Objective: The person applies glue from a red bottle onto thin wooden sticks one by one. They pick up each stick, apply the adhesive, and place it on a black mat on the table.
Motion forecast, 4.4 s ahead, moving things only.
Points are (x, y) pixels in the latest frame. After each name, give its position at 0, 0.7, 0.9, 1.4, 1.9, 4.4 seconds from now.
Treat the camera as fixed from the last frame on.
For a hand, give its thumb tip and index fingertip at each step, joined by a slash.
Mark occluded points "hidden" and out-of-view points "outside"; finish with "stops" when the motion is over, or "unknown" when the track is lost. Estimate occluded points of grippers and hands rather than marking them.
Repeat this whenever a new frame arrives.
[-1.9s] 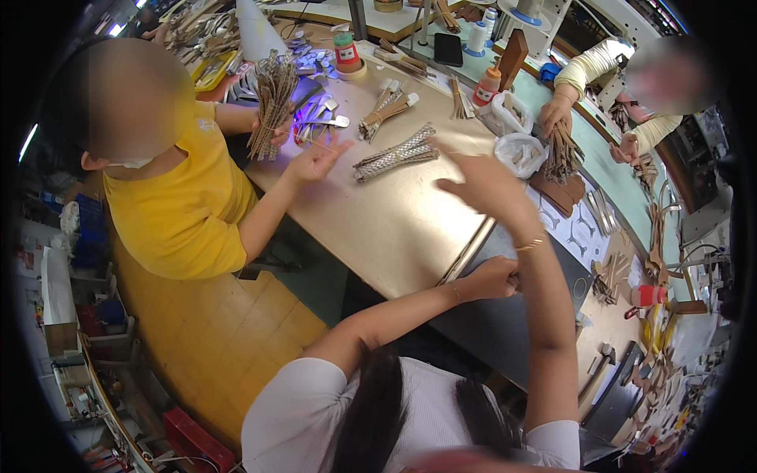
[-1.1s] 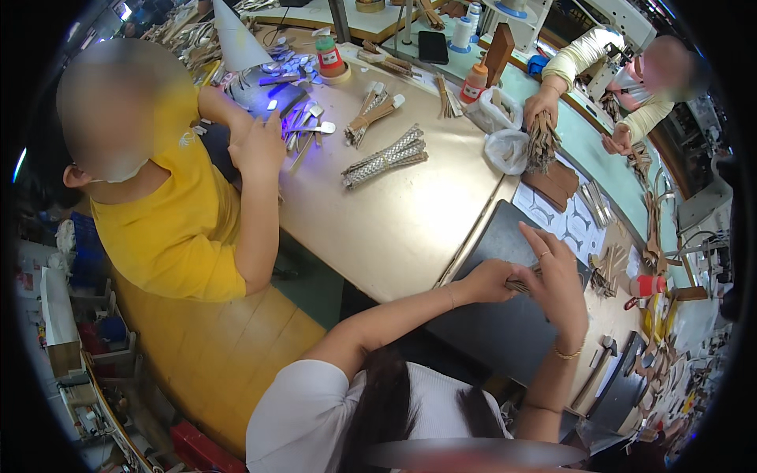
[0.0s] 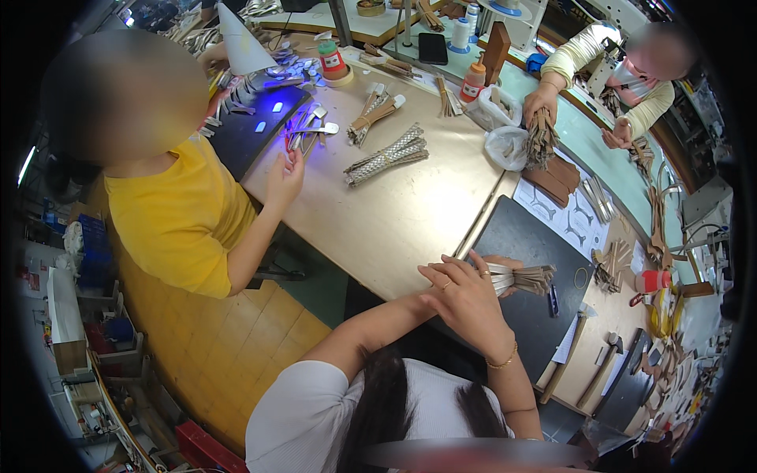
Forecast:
bundle of thin gold and tan strips: (518, 279) (519, 280) (518, 281) (533, 284) (520, 285) (524, 300)
bundle of tan straps: (539, 137) (539, 137) (539, 137) (539, 137) (592, 145) (346, 43)
right hand: (430, 297)/(426, 268) (432, 301)/(428, 271) (434, 302)/(428, 273) (454, 288)/(449, 257) (575, 161)/(583, 146) (373, 74)/(369, 58)

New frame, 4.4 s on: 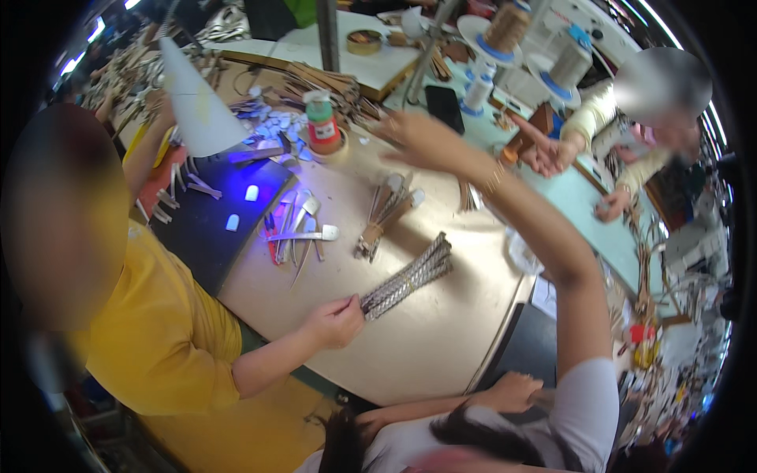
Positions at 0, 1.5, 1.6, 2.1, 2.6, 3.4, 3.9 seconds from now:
bundle of thin gold and tan strips: (541, 399) (538, 384) (534, 381) (537, 361) (536, 366) (532, 362) (517, 343)
left hand: (518, 394)/(521, 384) (515, 385)/(520, 372) (513, 382)/(515, 368) (528, 375)/(531, 363) (526, 375)/(528, 366) (525, 373)/(535, 359) (525, 362)/(523, 360)
right hand: (385, 158)/(379, 131) (495, 422)/(505, 395) (485, 429)/(489, 397) (537, 399)/(565, 369) (490, 420)/(496, 405) (537, 386)/(559, 352) (514, 393)/(558, 352)

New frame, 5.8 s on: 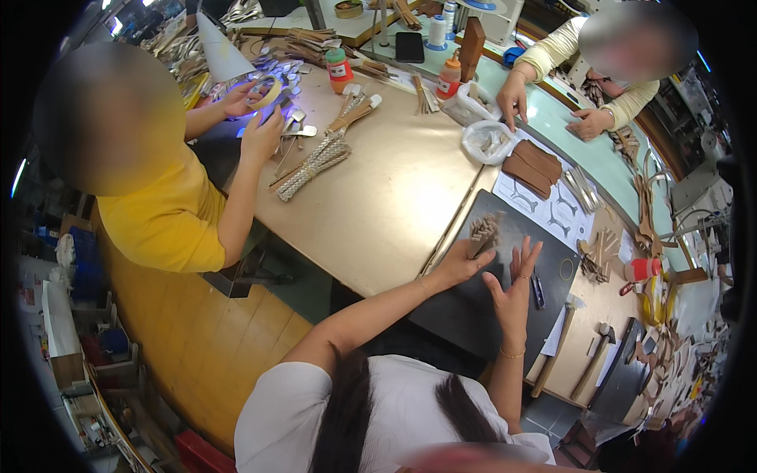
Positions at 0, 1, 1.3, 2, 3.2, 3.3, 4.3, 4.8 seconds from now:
bundle of thin gold and tan strips: (481, 236) (478, 250) (481, 278) (490, 276) (497, 262) (496, 262) (478, 270) (452, 239)
left hand: (486, 262)/(493, 247) (494, 278)/(501, 265) (489, 284)/(492, 275) (493, 280)/(489, 271) (483, 276)/(490, 264) (484, 277)/(491, 265) (476, 275)/(483, 258) (479, 257)/(473, 257)
right hand: (486, 273)/(535, 239) (432, 300)/(439, 257) (389, 332)/(388, 302) (421, 376)/(394, 354) (512, 379)/(550, 352) (506, 323)/(530, 281) (432, 284)/(437, 253) (504, 287)/(532, 253)

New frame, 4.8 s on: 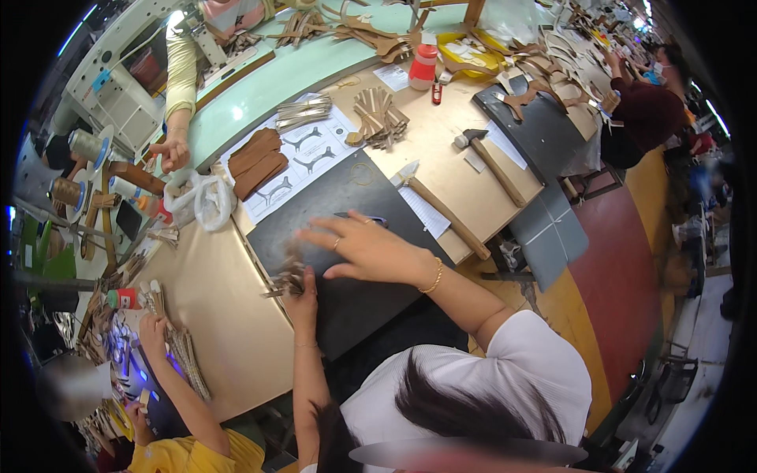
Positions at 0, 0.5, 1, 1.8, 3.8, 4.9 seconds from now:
bundle of thin gold and tan strips: (290, 276) (281, 217) (310, 232) (331, 273) (340, 283) (340, 283)
red-labelled glue bottle: (423, 65) (423, 65) (423, 65) (423, 65) (434, 74) (301, 211)
blue thread snips: (374, 221) (374, 221) (367, 215) (411, 183) (409, 205) (409, 205)
left hand: (307, 266)/(308, 270) (290, 234)/(284, 236) (305, 253)/(295, 248) (337, 299)/(308, 276) (261, 81)/(252, 59) (320, 224)/(284, 202)
right hand: (331, 271)/(304, 233) (372, 256)/(357, 233) (376, 220)/(375, 203) (420, 194)/(425, 190) (422, 77)/(435, 62) (321, 238)/(302, 203)

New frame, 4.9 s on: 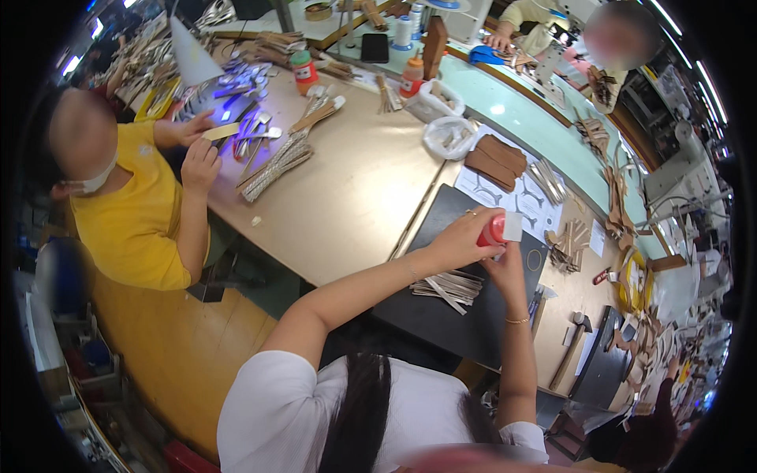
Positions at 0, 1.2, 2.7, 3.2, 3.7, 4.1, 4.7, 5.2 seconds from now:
red-labelled glue bottle: (499, 229) (495, 233) (564, 288) (534, 271) stops
narrow stack of brown leather pieces: (491, 171) (491, 171) (491, 171) (496, 173) (493, 187) (418, 178) (402, 180) (402, 180)
left hand: (500, 252)/(501, 212) (502, 240)/(504, 220) (484, 229)/(482, 226) (480, 177)/(490, 158) (478, 192)/(483, 173) (398, 187)/(404, 168) (483, 162)/(495, 140) (489, 164)/(497, 149)
right hand: (476, 253)/(495, 223) (550, 233)/(534, 223) (536, 294)/(568, 263) (553, 283)/(530, 258) (554, 278)/(533, 256) stops

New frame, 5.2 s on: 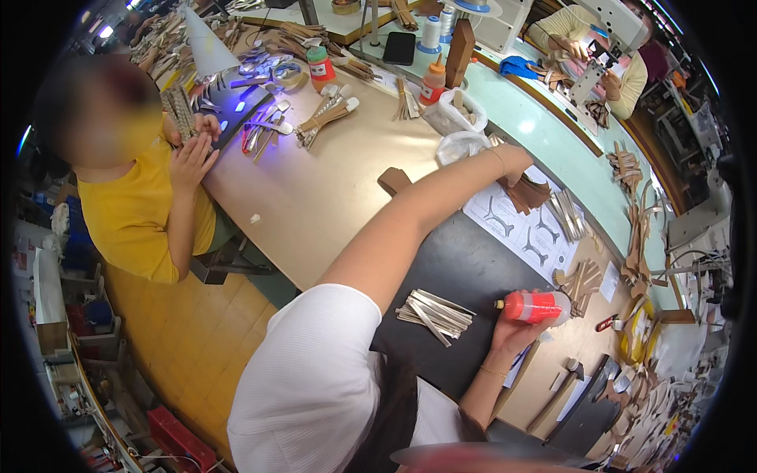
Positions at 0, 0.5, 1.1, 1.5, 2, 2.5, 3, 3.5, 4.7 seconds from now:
bundle of thin gold and tan strips: (435, 316) (435, 316) (435, 316) (435, 316) (435, 316) (440, 311) (441, 316) (447, 315) (458, 287)
red-labelled glue bottle: (536, 307) (534, 304) (542, 316) (566, 345) (540, 378) (504, 353) (525, 351) (531, 352) (541, 280)
wide stack of brown leather pieces: (524, 190) (449, 163) (434, 170) (427, 168) stops
left hand: (507, 186)/(518, 170) (449, 144)/(448, 140) (420, 170)/(418, 138) (427, 275)/(438, 249) (407, 297)/(421, 267) (407, 310)/(426, 280) (412, 315)/(423, 286) (432, 330)/(455, 296) (443, 273)/(445, 262)
right hand: (555, 318)/(542, 292) (554, 318)/(540, 292) (559, 333)/(551, 300) (532, 341)/(574, 324) (501, 370)/(537, 357) (473, 359)/(507, 335) (495, 355)/(523, 332) (526, 368)/(543, 336) (568, 285)/(548, 247)

